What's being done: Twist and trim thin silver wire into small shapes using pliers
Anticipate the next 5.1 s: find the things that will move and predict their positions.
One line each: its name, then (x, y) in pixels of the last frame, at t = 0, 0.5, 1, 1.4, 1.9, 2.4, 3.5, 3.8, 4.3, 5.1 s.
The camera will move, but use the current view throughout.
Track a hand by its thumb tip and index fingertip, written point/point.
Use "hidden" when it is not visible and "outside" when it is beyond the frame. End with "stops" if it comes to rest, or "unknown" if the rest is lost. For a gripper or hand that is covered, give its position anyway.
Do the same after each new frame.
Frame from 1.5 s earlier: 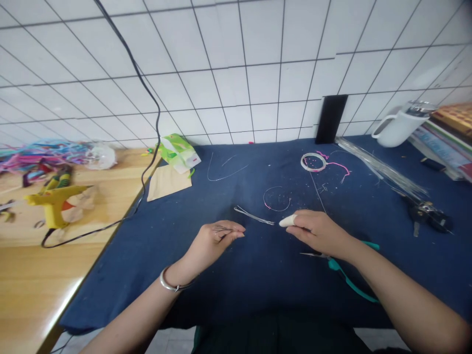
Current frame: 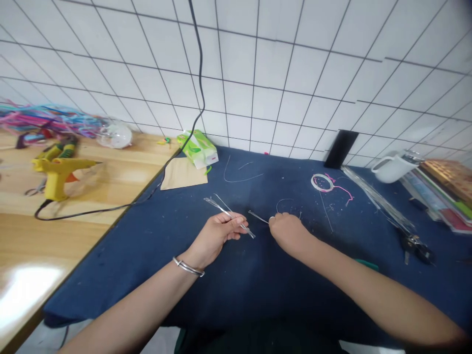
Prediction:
bundle of thin silver wires: (232, 216) (236, 218) (236, 212) (199, 206) (216, 210) (217, 212) (212, 209) (211, 206) (204, 212) (222, 200)
small bundle of thin silver wires: (260, 218) (265, 219) (251, 213) hidden hidden hidden hidden hidden hidden hidden
left hand: (243, 219)/(246, 219) (248, 222)/(250, 223) (251, 222)/(254, 220) (215, 213)/(218, 215) (218, 215)/(220, 218) (217, 215)/(221, 217) (221, 219)/(222, 222) (219, 221)/(223, 220) (214, 225)/(213, 226) (214, 225)/(221, 208)
right hand: (279, 228)/(276, 228) (284, 228)/(284, 229) (269, 226)/(269, 229) (225, 215)/(224, 216) (221, 218)/(228, 222) (226, 217)/(234, 219) (214, 216)/(214, 218) (212, 213)/(216, 217) (208, 218)/(208, 221) (223, 202)/(225, 205)

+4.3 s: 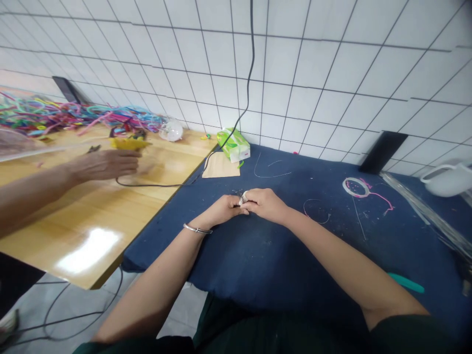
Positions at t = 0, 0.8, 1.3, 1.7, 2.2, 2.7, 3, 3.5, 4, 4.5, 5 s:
bundle of thin silver wires: (241, 200) (258, 191) (261, 193) (265, 190) (280, 194) (330, 202) (330, 200) (349, 217) (360, 235) (361, 238) (361, 221)
left hand: (247, 213)/(246, 214) (247, 213)/(254, 199) (247, 213)/(254, 200) (248, 213)/(254, 200) (259, 199)/(268, 198) (281, 192)/(302, 190) (300, 196)/(311, 199) (347, 225)/(347, 231) (351, 240)/(351, 249) (370, 239)/(369, 245) (365, 219)/(363, 228)
right hand: (245, 205)/(245, 208) (259, 193)/(260, 196) (261, 194)/(261, 197) (263, 194)/(262, 197) (279, 197)/(277, 199) (322, 206)/(316, 205) (326, 204)/(320, 203) (348, 220)/(347, 223) (377, 228)/(367, 228) (374, 225)/(369, 229) (391, 313)/(392, 264)

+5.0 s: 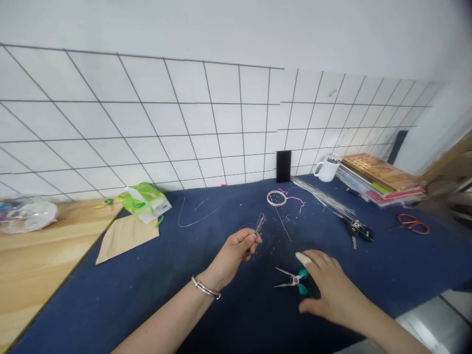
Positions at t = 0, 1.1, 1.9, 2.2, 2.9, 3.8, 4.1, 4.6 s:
bundle of thin silver wires: (255, 237) (246, 228) (249, 233) (250, 233) (251, 234) (249, 239) (250, 239) (247, 235)
teal-handled needle-nose pliers: (302, 281) (275, 239) (270, 242) (271, 243) (272, 247) (274, 250) (274, 249) (274, 246)
left hand: (256, 235)/(260, 242) (245, 231)/(251, 232) (247, 235)/(254, 239) (247, 234)/(254, 240) (249, 237)/(255, 245) (248, 243)/(252, 251) (249, 243)/(254, 251) (245, 238)/(249, 246)
right hand: (303, 302)/(296, 256) (275, 244)/(269, 225) (265, 250)/(259, 244) (265, 250)/(260, 245) (264, 253)/(263, 248) (271, 258)/(267, 251) (272, 259)/(267, 252) (274, 265)/(264, 251)

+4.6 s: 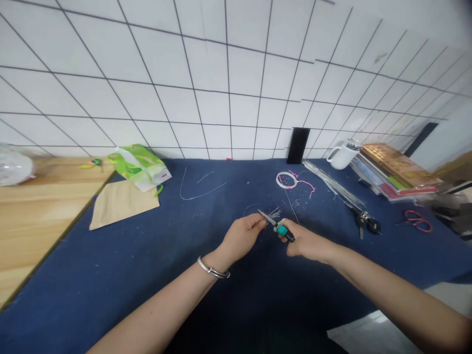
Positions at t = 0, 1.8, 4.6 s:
teal-handled needle-nose pliers: (282, 230) (269, 234) hidden
left hand: (264, 223)/(267, 232) (227, 239)/(240, 240) unknown
right hand: (291, 253)/(281, 238) (244, 260)/(245, 255) unknown

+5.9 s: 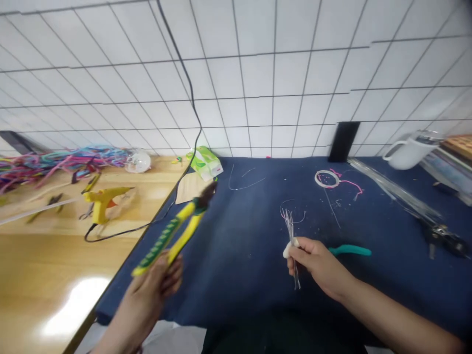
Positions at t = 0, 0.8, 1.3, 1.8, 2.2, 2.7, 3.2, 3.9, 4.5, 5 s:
bundle of thin silver wires: (293, 248) (251, 262) (240, 258) (218, 213) (231, 213) (240, 213) (256, 205) (256, 207) (234, 204) (247, 200)
yellow and green combination pliers: (184, 221) (247, 218) (247, 218) (247, 218) (247, 218) (255, 218) (301, 217) (304, 233) (303, 266) (318, 259)
left hand: (165, 260)/(174, 264) (244, 270)/(253, 259) (243, 260)/(251, 260) (223, 222)/(224, 228) (235, 217)/(234, 225) (243, 218)/(245, 226) (262, 211)/(268, 215) (259, 210)/(262, 221) (239, 207)/(243, 215) (253, 203)/(256, 215)
right hand: (291, 250)/(289, 259) (254, 272)/(255, 283) (247, 271)/(245, 285) (258, 251)/(261, 240) (248, 239)/(254, 229) (257, 231)/(262, 220) (315, 242)/(311, 214) (306, 249)/(298, 225) (309, 300)/(296, 266) (328, 308)/(306, 267)

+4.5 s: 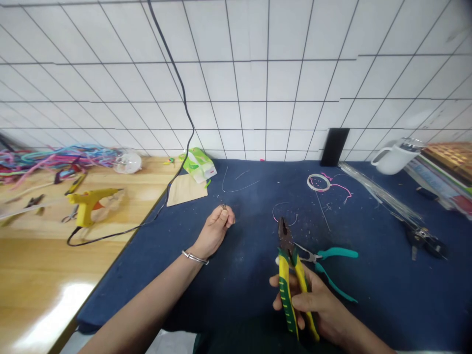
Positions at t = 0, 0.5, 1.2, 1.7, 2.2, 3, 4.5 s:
bundle of thin silver wires: (223, 207) (236, 203) (263, 206) (264, 208) (275, 206) (271, 206) (286, 222)
yellow and green combination pliers: (290, 268) (303, 262) (307, 259) (303, 259) (291, 241) (305, 252) (307, 242)
left hand: (228, 211)/(233, 218) (241, 207)/(244, 219) (266, 212)/(267, 226) (268, 215)/(272, 227) (280, 214)/(284, 224) (272, 213)/(278, 223) (285, 230)/(286, 241)
right hand: (293, 301)/(283, 268) (310, 309)/(291, 269) (309, 276)/(300, 265) (305, 272)/(300, 266) (292, 282)/(304, 235) (311, 280)/(296, 252) (318, 259)/(304, 229)

